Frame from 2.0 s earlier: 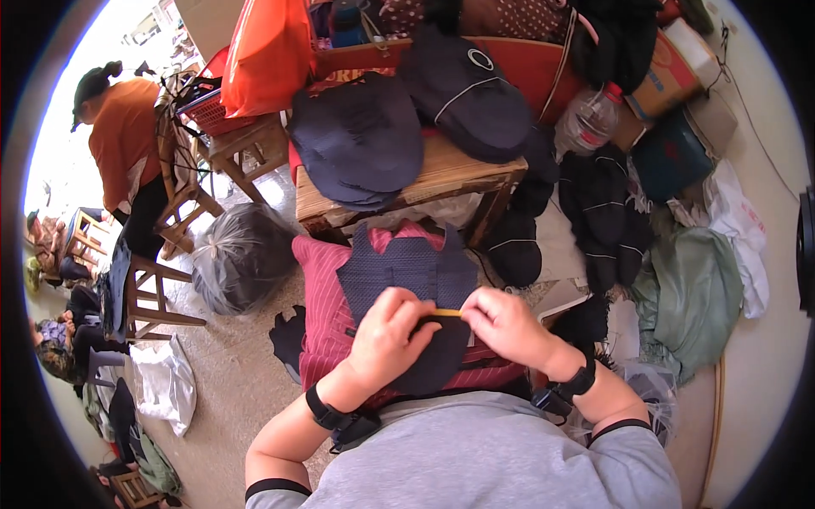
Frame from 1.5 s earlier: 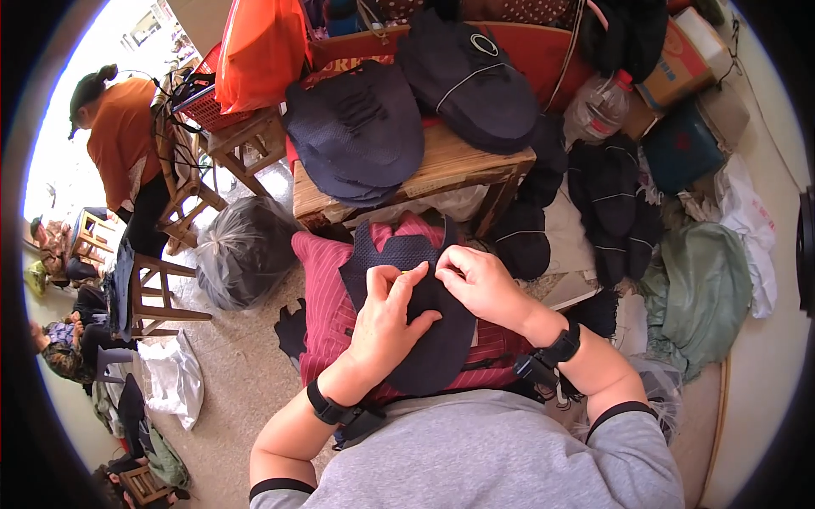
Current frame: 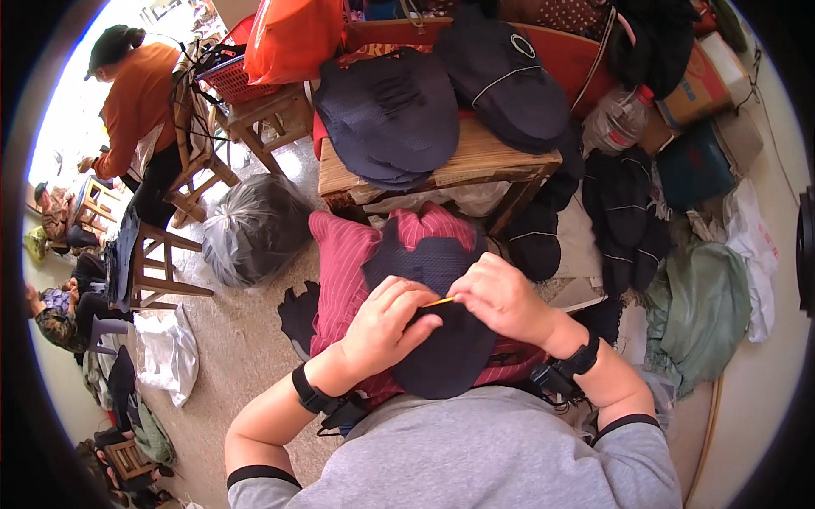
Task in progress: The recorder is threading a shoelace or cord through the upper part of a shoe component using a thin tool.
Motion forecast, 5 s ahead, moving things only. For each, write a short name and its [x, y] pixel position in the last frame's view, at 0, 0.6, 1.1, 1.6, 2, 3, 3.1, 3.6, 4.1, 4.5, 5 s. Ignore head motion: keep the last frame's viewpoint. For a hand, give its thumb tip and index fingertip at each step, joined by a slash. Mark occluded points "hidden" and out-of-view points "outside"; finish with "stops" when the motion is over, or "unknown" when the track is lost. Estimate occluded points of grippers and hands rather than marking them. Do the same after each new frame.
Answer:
navy mesh shoe upper: [439, 309] [458, 287] [445, 290] [448, 293] [455, 303] [466, 304] [469, 306] [454, 307] [459, 313] [444, 312] [462, 314]
thin yellow lacing needle: [439, 302] [473, 270] [438, 267] [439, 266] [452, 276] hidden hidden hidden [254, 326] hidden hidden
thin black shoelace cord: [457, 268] [472, 244] [485, 237] [497, 229] hidden hidden hidden [367, 279] [366, 283] [357, 295] [340, 250]
left hand: [435, 327]/[434, 305] [452, 342]/[471, 304] [453, 344]/[475, 310] [433, 284]/[420, 261] [443, 297]/[426, 296] [450, 294]/[428, 286] [450, 292]/[431, 290] [286, 275]/[304, 286] [210, 304]/[218, 300] [266, 287]/[284, 289] [444, 303]/[444, 287]
right hand: [462, 297]/[457, 291] [490, 262]/[493, 258] [452, 267]/[461, 263] [457, 272]/[461, 266] [471, 274]/[477, 265] [478, 274]/[482, 260] [478, 274]/[483, 260] [476, 274]/[486, 263] [473, 280]/[487, 265] [463, 293]/[475, 264] [478, 296]/[482, 283]

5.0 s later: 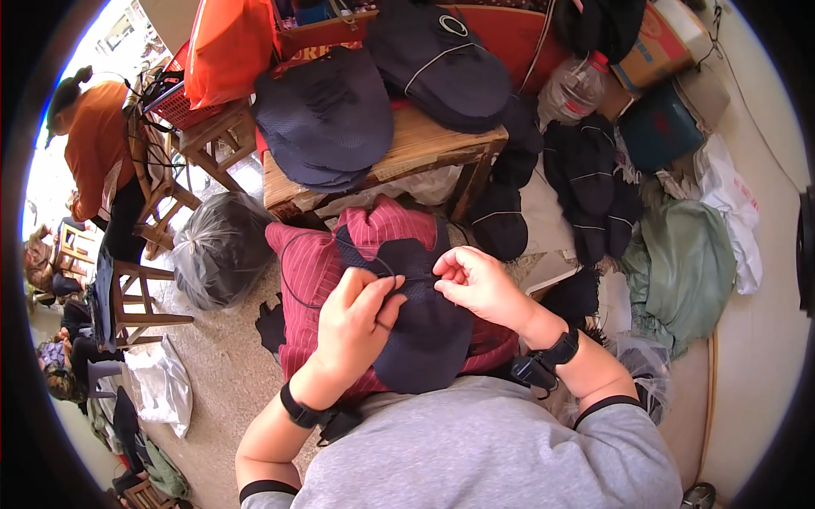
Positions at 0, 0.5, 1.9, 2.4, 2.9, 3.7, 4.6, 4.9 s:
thin yellow lacing needle: hidden hidden hidden hidden hidden [397, 291] [433, 289] [447, 287]
thin black shoelace cord: [290, 261] [299, 256] [299, 242] [295, 239] [357, 283] [297, 251] [300, 255] [311, 258]
left hand: [399, 300]/[395, 284] [416, 279]/[414, 272] [363, 295]/[358, 279] [352, 290]/[353, 285] [340, 294]/[342, 301] [384, 292]/[383, 286] [413, 296]/[418, 288] [406, 322]/[407, 274]
right hand: [436, 287]/[439, 274] [426, 287]/[428, 279] [442, 282]/[449, 269] [433, 280]/[439, 275] [462, 265]/[466, 257] [435, 303]/[444, 280] [435, 300]/[440, 286] [469, 285]/[472, 281]

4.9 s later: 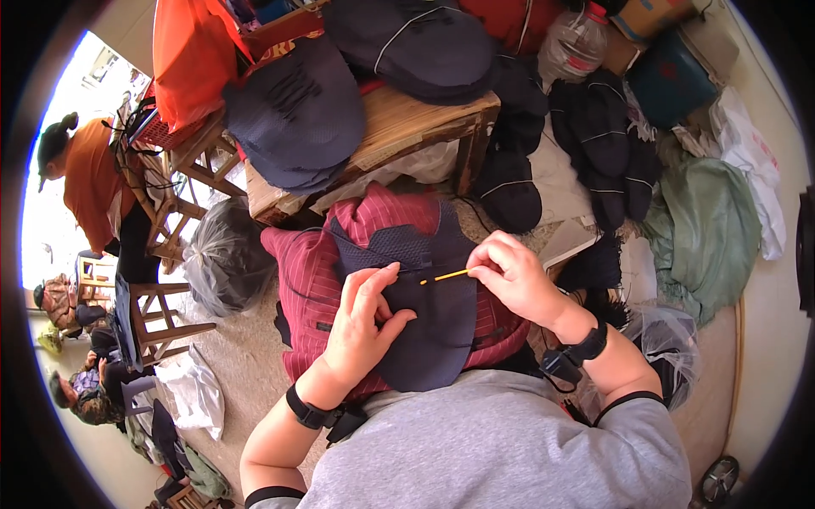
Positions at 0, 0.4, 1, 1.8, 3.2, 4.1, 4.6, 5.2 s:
thin yellow lacing needle: [448, 276] [447, 284] [502, 238] [572, 178] [454, 252] [482, 267] [458, 249] [464, 272]
thin black shoelace cord: [303, 261] [292, 272] [430, 282] [489, 252] [425, 274] [433, 282] [416, 282] [417, 285]
left hand: [409, 316]/[401, 268] [409, 318]/[408, 290] [394, 311]/[360, 253] [381, 288]/[367, 282] [406, 277]/[397, 271] [390, 299]/[368, 272] [384, 289]/[377, 279] [391, 299]/[370, 278]
right hand: [472, 272]/[476, 267] [460, 290]/[482, 289] [523, 212]/[525, 240] [569, 186]/[571, 184] [435, 266]/[435, 267] [463, 290]/[471, 288] [439, 271]/[444, 267] [452, 292]/[459, 289]

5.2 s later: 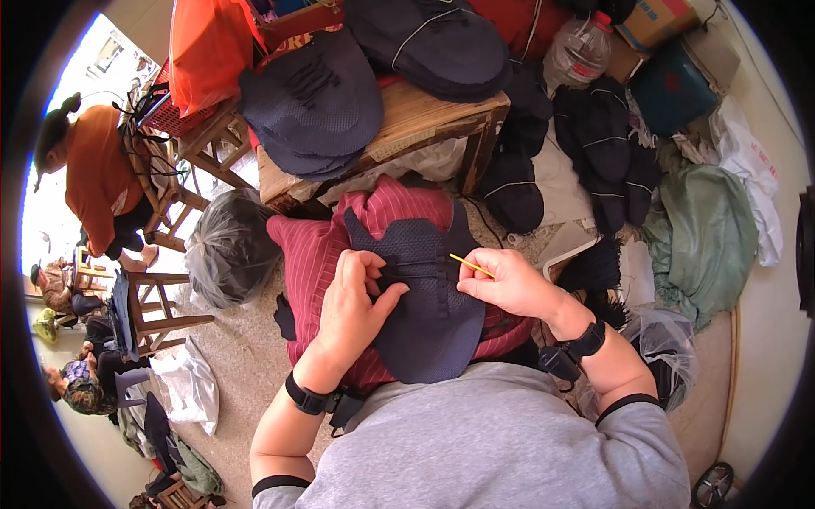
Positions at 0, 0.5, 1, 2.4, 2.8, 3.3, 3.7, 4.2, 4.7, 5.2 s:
navy mesh shoe upper: [425, 295] [426, 292] [428, 265] [424, 267] [424, 269] [421, 268] [419, 268] [422, 268] [427, 267] [429, 267]
thin yellow lacing needle: [472, 265] [483, 227] [440, 226] [408, 271] [396, 289] [373, 311] [207, 309] [368, 247] [376, 249] [373, 251]
thin black shoelace cord: [427, 276] [426, 266] [413, 238] [404, 240] [412, 270] [406, 271] [335, 291] [404, 260] [425, 257] [425, 258]
left hand: [399, 289]/[380, 267] [398, 290]/[381, 267] [407, 315]/[415, 275] [397, 304]/[392, 274] [391, 311]/[372, 317] [362, 299]/[383, 324] [207, 303]/[219, 316] [396, 283]/[363, 237] [404, 285]/[365, 236] [401, 285]/[373, 233]
right hand: [460, 284]/[467, 281] [470, 233]/[476, 241] [459, 223]/[462, 217] [426, 273]/[429, 260] [419, 288]/[430, 259] [414, 296]/[426, 261] [420, 289]/[447, 241] [424, 258]/[431, 238] [441, 242]/[447, 238] [446, 241]/[446, 244]

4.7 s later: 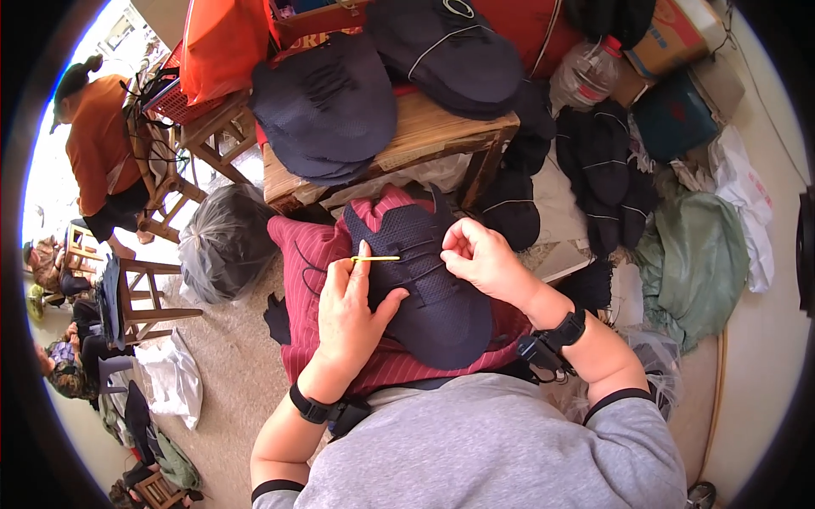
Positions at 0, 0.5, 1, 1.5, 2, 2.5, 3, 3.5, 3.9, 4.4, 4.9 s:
thin yellow lacing needle: [374, 258] [372, 260] [343, 263] [407, 282] [424, 291] [431, 290] [454, 278] [460, 280] [457, 280] [467, 273] [481, 266]
thin black shoelace cord: [423, 270] [423, 271] [422, 273] [423, 270] [418, 268] [409, 274] [414, 270] [413, 277] [414, 280] [427, 282] [431, 286]
left hand: [400, 296]/[365, 245] [398, 296]/[374, 243] [382, 299]/[381, 259] [399, 311]/[408, 273] [396, 303]/[410, 286] [412, 309]/[424, 292] [415, 321]/[411, 289] [389, 308]/[380, 312] [384, 297]/[376, 297] [405, 311]/[404, 260] [412, 306]/[402, 261]
right hand: [440, 256]/[446, 252] [445, 255]/[444, 258] [444, 258]/[443, 253] [455, 288]/[446, 262] [454, 300]/[436, 266] [449, 302]/[433, 267] [478, 274]/[480, 268] [478, 277]/[476, 269] [472, 281]/[473, 277] [480, 267]/[469, 267] [485, 264]/[469, 269]

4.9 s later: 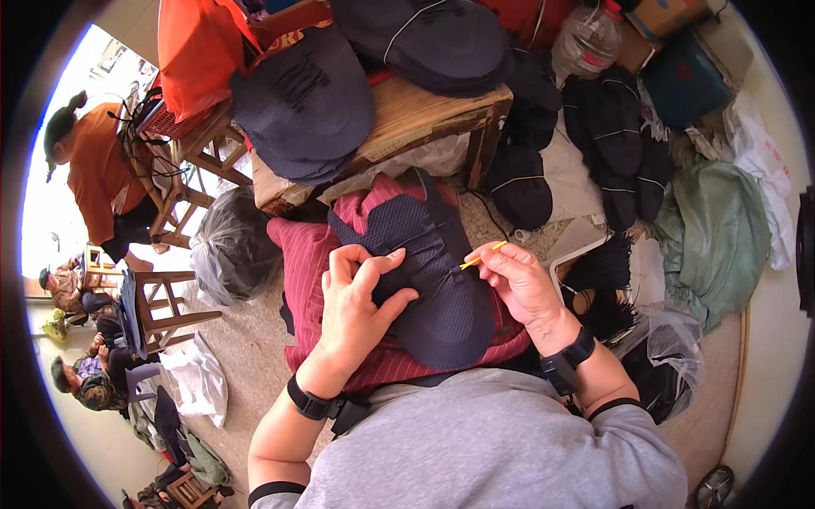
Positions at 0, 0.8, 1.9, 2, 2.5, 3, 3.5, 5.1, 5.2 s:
thin yellow lacing needle: [483, 255] [554, 176] [443, 275] [418, 295] [332, 270] [390, 299] [371, 294] [404, 290] [406, 292]
thin black shoelace cord: [430, 277] [476, 263] [421, 254] [416, 256] [420, 259] [416, 279] [411, 286] [418, 277] [417, 277]
left hand: [412, 300]/[397, 255] [407, 316]/[398, 252] [391, 313]/[395, 286] [400, 320]/[404, 293] [337, 281]/[362, 281] [379, 309]/[379, 303] [364, 312]/[360, 305] [399, 301]/[394, 296] [402, 300]/[397, 295]
right hand: [486, 252]/[470, 257] [565, 183]/[546, 190] [470, 271]/[460, 263] [444, 298]/[436, 291] [440, 284]/[444, 280] [436, 285]/[436, 262] [436, 298]/[431, 264] [432, 296]/[430, 275] [431, 296]/[429, 275]

